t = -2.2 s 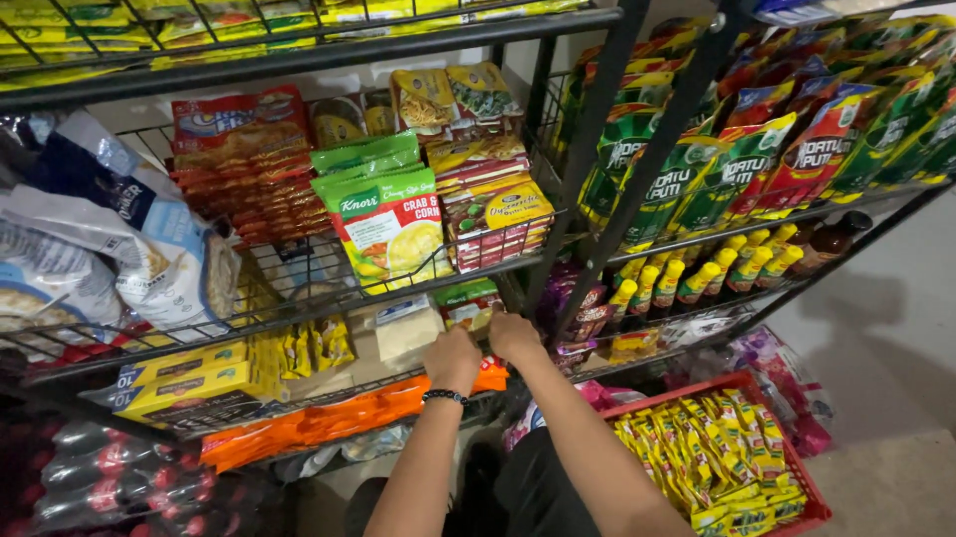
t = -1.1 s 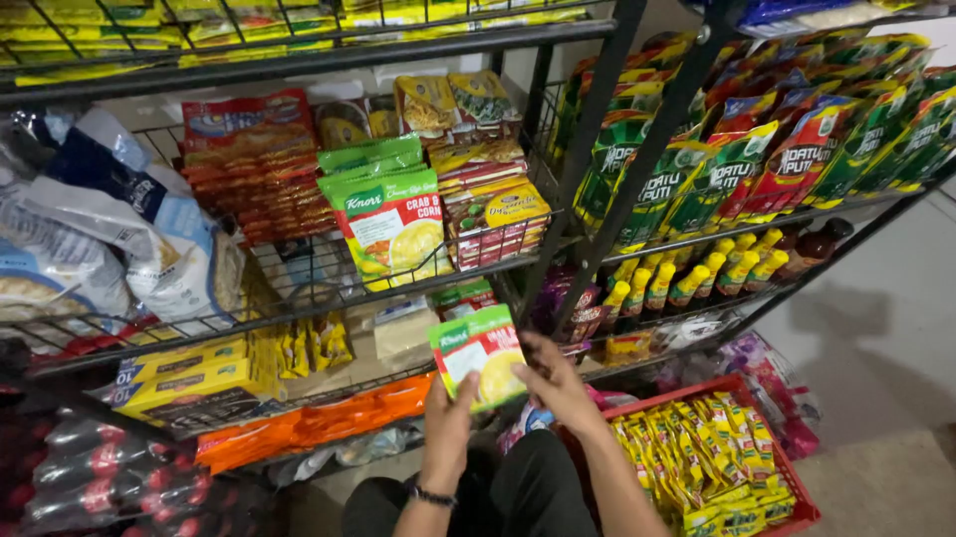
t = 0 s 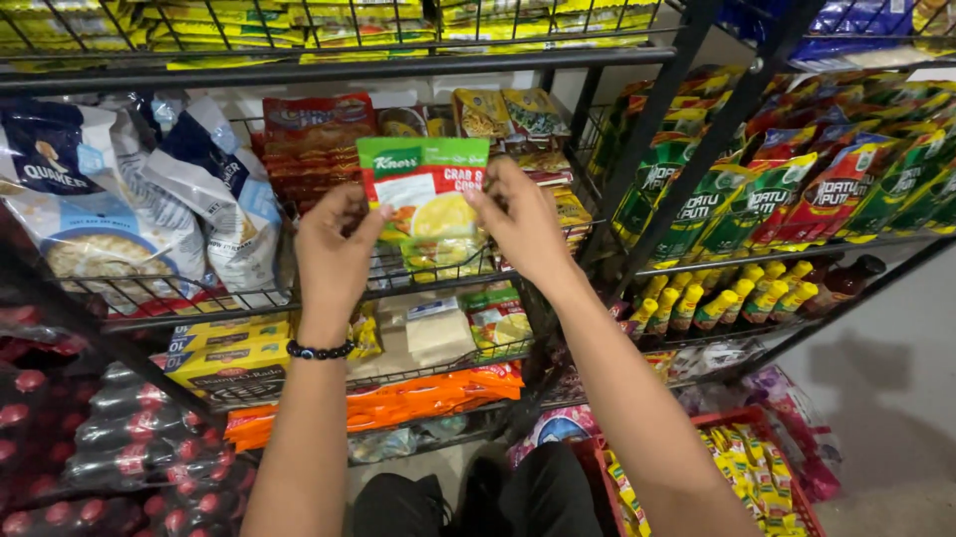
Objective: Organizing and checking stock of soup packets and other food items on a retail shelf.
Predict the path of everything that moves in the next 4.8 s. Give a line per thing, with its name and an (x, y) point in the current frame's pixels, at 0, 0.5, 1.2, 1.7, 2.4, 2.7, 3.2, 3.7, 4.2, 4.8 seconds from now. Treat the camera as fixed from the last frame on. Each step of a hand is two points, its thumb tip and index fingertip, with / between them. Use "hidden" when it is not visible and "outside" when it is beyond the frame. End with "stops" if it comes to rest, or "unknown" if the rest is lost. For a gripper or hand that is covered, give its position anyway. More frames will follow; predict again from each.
Knorr crab and corn soup packet: (424, 188) (440, 230) (443, 242) (446, 260) (416, 179) (427, 192) (439, 241) (453, 182) (459, 177) (480, 184)
left hand: (389, 212)/(382, 201) (406, 250)/(388, 241) (410, 264)/(392, 259) (410, 272)/(392, 272) (372, 192)/(363, 192) (392, 216)/(378, 207) (404, 260)/(388, 253) (383, 223)/(383, 230) (445, 338)/(455, 299) (440, 325)/(425, 297)
right hand: (468, 197)/(479, 186) (479, 226)/(495, 211) (479, 222)/(497, 216) (483, 228)/(494, 219) (459, 183)/(464, 171) (468, 196)/(474, 183) (476, 236)/(491, 221) (490, 188)/(494, 187) (500, 180)/(500, 179) (528, 183)/(524, 181)

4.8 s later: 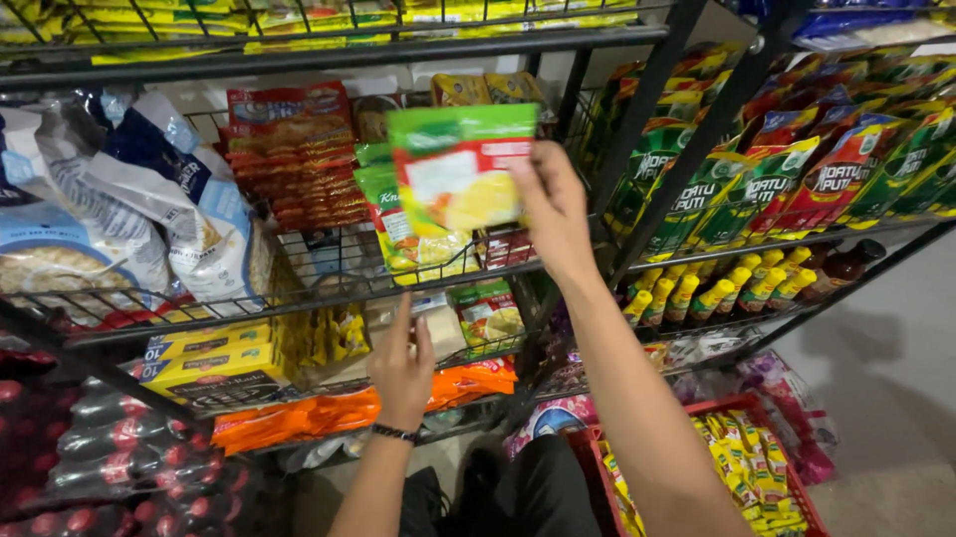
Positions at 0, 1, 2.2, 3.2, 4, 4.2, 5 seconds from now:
Knorr crab and corn soup packet: (462, 167) (308, 238) (402, 213) (405, 239) (405, 248) (402, 249) (364, 192)
stack of green Knorr soup packets: (417, 240) (417, 240) (417, 240) (354, 189) (347, 202) (341, 199) (306, 172)
left hand: (424, 318)/(407, 289) (286, 231)/(271, 207) (368, 212)/(356, 203) (389, 237)/(352, 184) (383, 246)/(367, 209) (378, 243)/(362, 215) (333, 173)/(324, 161)
right hand: (514, 165)/(510, 163) (483, 317)/(479, 308) (436, 208)/(449, 179) (436, 214)/(464, 167) (427, 226)/(473, 137) (419, 228)/(450, 166) (386, 135)/(412, 120)

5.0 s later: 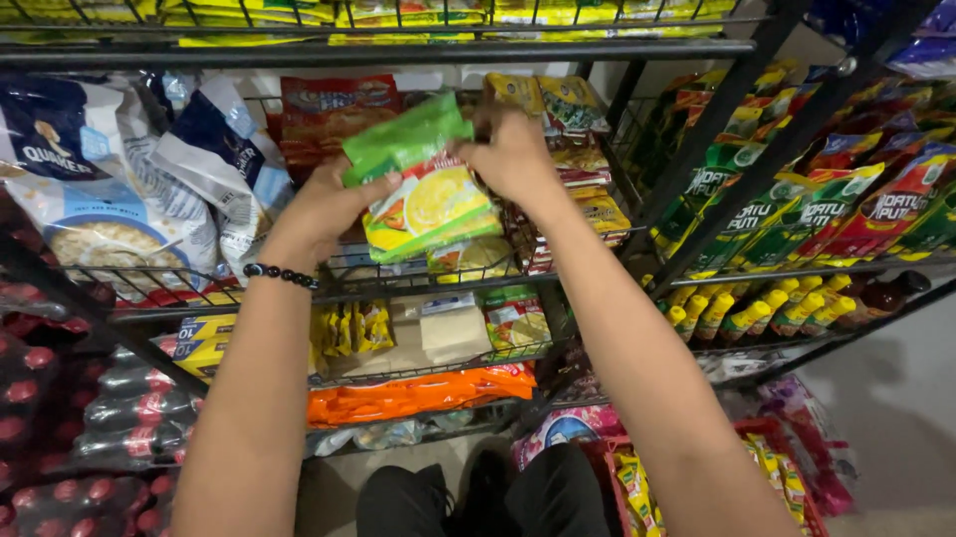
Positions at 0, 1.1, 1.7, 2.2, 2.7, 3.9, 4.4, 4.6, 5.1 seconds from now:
Knorr crab and corn soup packet: (423, 195) (435, 217) (450, 215) (456, 211) (461, 198) (456, 205) (467, 194) (471, 195) (478, 203)
stack of green Knorr soup packets: (421, 182) (441, 243) (449, 246) (449, 249) (443, 247) (452, 246) (450, 240) (448, 242) (463, 252)
left hand: (397, 176)/(384, 163) (404, 195)/(397, 210) (404, 168)/(398, 200) (415, 168)/(409, 194) (431, 189)/(414, 203) (409, 181)/(401, 205) (436, 183)/(404, 203) (443, 187)/(412, 203) (464, 203)/(397, 178)
right hand: (451, 141)/(476, 127) (432, 217)/(455, 186) (468, 256)/(456, 218) (475, 253)/(468, 216) (466, 260)/(457, 224) (474, 269)/(448, 215) (496, 256)/(469, 219) (468, 259)/(466, 220) (471, 263)/(486, 224)

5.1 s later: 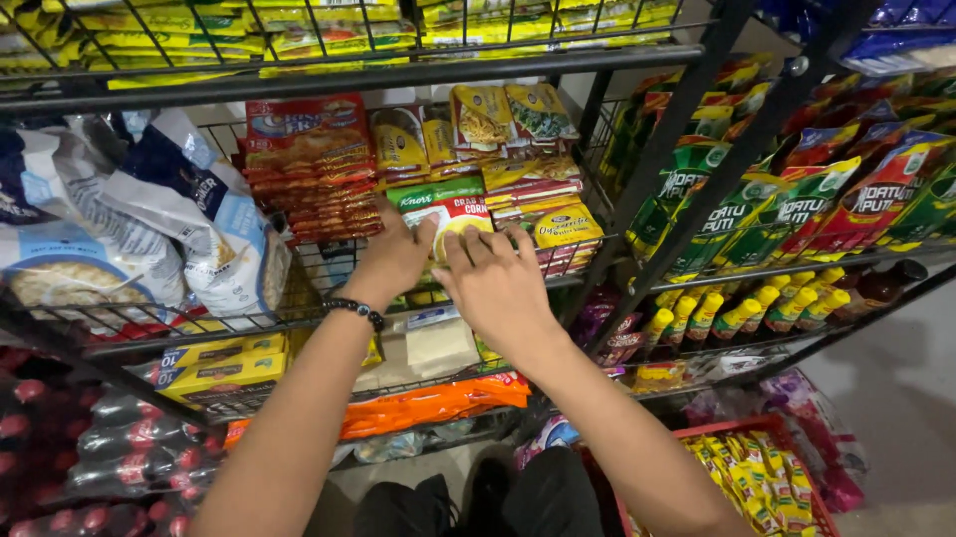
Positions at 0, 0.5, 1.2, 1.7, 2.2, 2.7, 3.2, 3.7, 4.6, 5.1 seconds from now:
Knorr crab and corn soup packet: (442, 216) (453, 234) (453, 234) (453, 234) (453, 234) (453, 234) (453, 234) (453, 234) hidden hidden
Knorr crab and corn soup packet: (496, 336) (496, 336) (505, 326) (507, 325) (507, 334) (523, 392) (486, 343) (450, 262) (450, 229) (457, 226)
stack of green Knorr soup packets: (432, 265) (456, 288) stops
left hand: (437, 215)/(371, 193) (415, 232)/(363, 211) (503, 354)/(499, 359) (506, 358)/(500, 362) (506, 340)/(490, 334) (523, 440)/(503, 415) (464, 427)/(445, 402) (414, 316)/(399, 288) (419, 262)/(408, 233) (429, 311)/(416, 282)
right hand: (441, 276)/(453, 236) (500, 294)/(502, 258) (530, 346)/(532, 341) (530, 344)/(535, 327) (550, 333)/(550, 312) (557, 416)/(547, 424) (562, 415)/(568, 389) (507, 304)/(504, 281) (487, 256)/(487, 243) (545, 288)/(544, 265)

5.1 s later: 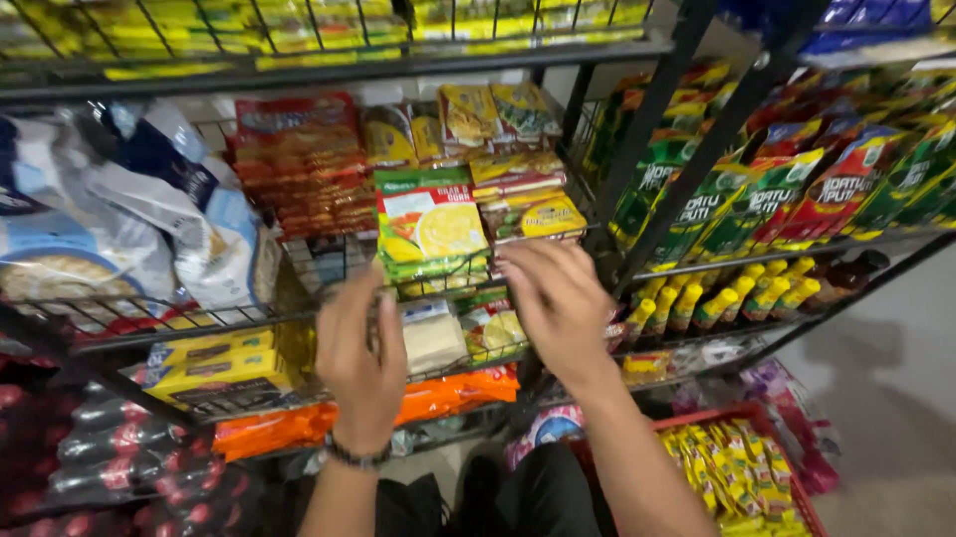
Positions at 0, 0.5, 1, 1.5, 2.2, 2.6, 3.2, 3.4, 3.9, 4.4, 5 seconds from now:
Knorr crab and corn soup packet: (491, 327) (491, 327) (490, 311) (491, 314) (501, 391) (514, 530) outside outside outside (532, 514) (493, 442)
left hand: (395, 297)/(382, 268) (482, 345)/(474, 334) (488, 343)/(485, 352) (495, 340)/(488, 364) (484, 439)/(482, 426) outside/(482, 523) outside/(525, 528) outside/(519, 533) outside/(474, 516) (478, 526)/(467, 494) (447, 474)/(430, 443)
right hand: (508, 272)/(507, 249) (525, 338)/(523, 327) (501, 330)/(511, 336) (502, 334)/(512, 331) (532, 421)/(529, 408) outside outside outside (553, 532)/(534, 531) (551, 503)/(533, 500) (537, 479)/(539, 430)

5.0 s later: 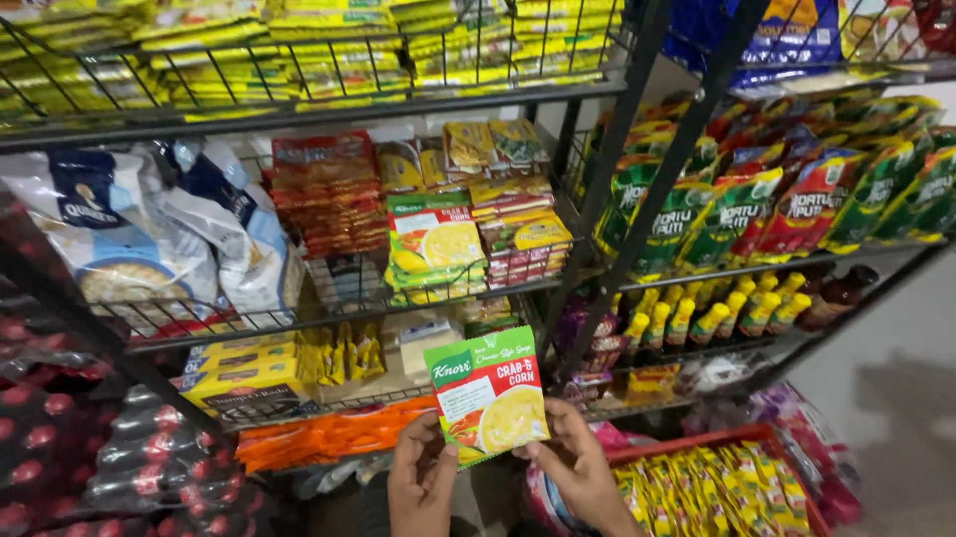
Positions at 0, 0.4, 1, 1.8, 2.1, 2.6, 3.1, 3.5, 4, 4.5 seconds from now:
Knorr crab and corn soup packet: (487, 395) (458, 342) (430, 269) (429, 249) (423, 227) (425, 209) (448, 199) stops
left hand: (452, 444)/(439, 418) (427, 403)/(408, 365) (407, 332)/(379, 291) (401, 300)/(393, 276) (394, 273)/(384, 253) (402, 248)/(392, 229) (439, 307)/(434, 295) (495, 330)/(493, 321) (503, 335)/(500, 349) (499, 330)/(495, 350)
right hand: (531, 443)/(534, 402) (515, 394)/(526, 356) (484, 324)/(493, 292) (485, 289)/(481, 269) (474, 263)/(465, 243) (477, 243)/(469, 226) (555, 277)/(552, 264) (536, 332)/(533, 321) (509, 349)/(511, 346) (506, 351)/(511, 341)

